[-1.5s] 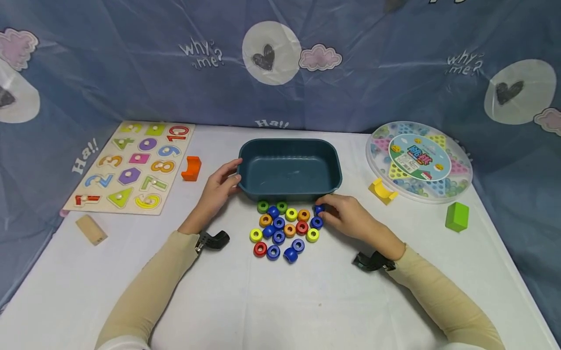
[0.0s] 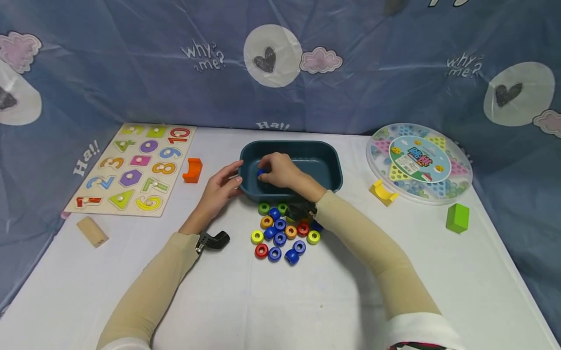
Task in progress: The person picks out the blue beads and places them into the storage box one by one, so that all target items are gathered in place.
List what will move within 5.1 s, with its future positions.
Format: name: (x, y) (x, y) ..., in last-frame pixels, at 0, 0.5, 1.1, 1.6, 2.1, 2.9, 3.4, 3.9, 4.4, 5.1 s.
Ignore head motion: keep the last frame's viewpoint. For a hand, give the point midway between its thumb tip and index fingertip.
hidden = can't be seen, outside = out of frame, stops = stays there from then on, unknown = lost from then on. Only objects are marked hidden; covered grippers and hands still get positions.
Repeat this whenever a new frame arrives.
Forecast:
blue bead: (317, 227) (317, 227) (317, 227) (319, 225) (319, 225) (281, 178) (273, 174) stops
right hand: (253, 173) (248, 177) (287, 187) (310, 228) (311, 227) (273, 178) (265, 172) (268, 169) (294, 209) (268, 219)

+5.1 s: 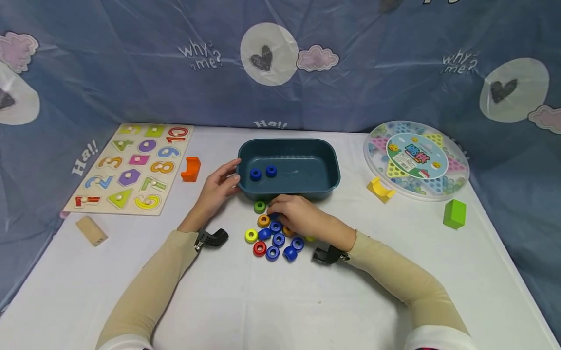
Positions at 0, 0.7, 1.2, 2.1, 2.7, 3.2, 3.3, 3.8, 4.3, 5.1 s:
blue bead: (273, 214) (277, 195) (271, 184) (254, 177) stops
blue bead: (264, 234) (264, 234) (264, 234) (264, 234) (264, 234) (266, 235) (266, 235) (265, 236) (274, 191) (281, 165)
right hand: (266, 216) (271, 199) (265, 185) (250, 176) (258, 210) (256, 240) (256, 242) (257, 239) (266, 195) (281, 166)

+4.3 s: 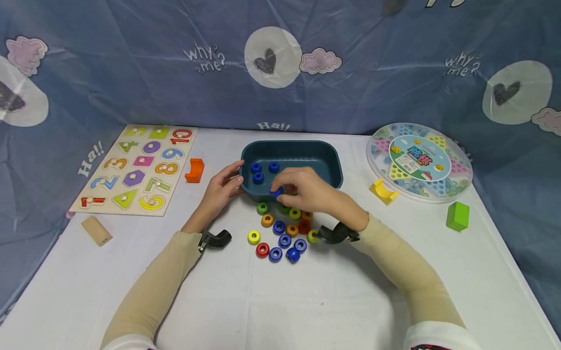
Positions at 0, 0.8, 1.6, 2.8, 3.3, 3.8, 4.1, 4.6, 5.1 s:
blue bead: (277, 193) (284, 167) stops
blue bead: (279, 227) (279, 227) (279, 227) (276, 219) (295, 172) stops
right hand: (269, 196) (284, 168) (270, 215) (267, 218) (286, 172) (288, 169) (287, 166) (277, 226) (285, 269)

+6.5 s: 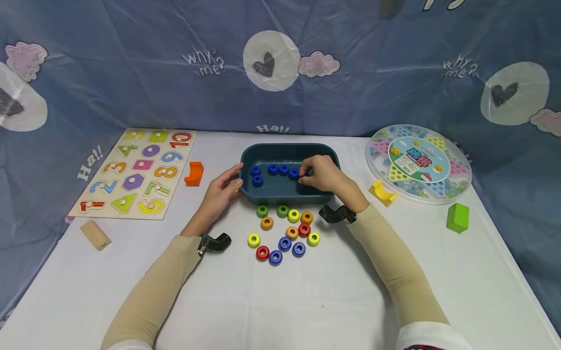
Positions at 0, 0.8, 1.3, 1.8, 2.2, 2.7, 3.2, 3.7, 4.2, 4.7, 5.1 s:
blue bead: (285, 244) (285, 244) (285, 244) (285, 244) (285, 244) (285, 244) (284, 244) (291, 189) (299, 187) stops
right hand: (294, 179) (297, 179) (281, 199) (288, 201) (279, 217) (276, 248) (274, 247) (281, 195) (294, 181) (286, 190) (290, 188)

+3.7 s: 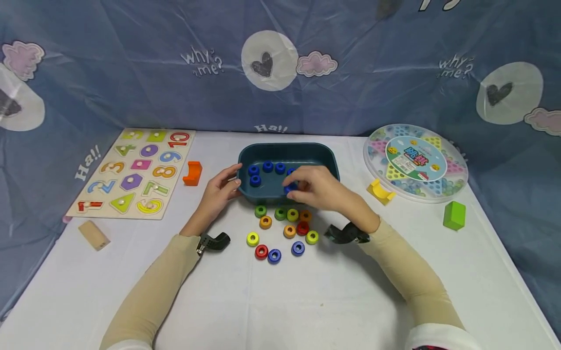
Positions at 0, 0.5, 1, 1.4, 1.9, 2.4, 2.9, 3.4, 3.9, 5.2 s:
blue bead: (289, 188) (297, 186) (295, 184) (297, 183) (300, 183) (298, 176) (295, 169) stops
blue bead: (298, 249) (298, 249) (298, 249) (298, 249) (298, 249) (298, 249) (298, 249) (298, 249) (298, 251) (301, 175)
right hand: (279, 194) (293, 180) (284, 189) (288, 187) (292, 187) (291, 178) (294, 179) (288, 259) (291, 255) (293, 176)

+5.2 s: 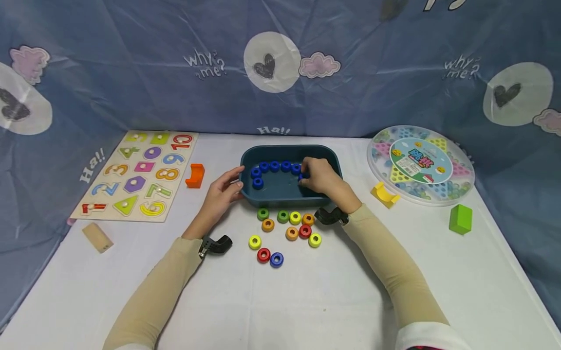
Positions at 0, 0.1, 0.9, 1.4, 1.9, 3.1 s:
blue bead: (277, 260) (277, 260) (277, 260) (276, 259) (276, 259) (272, 184)
right hand: (295, 178) (296, 178) (268, 230) (268, 265) (268, 265) (267, 183)

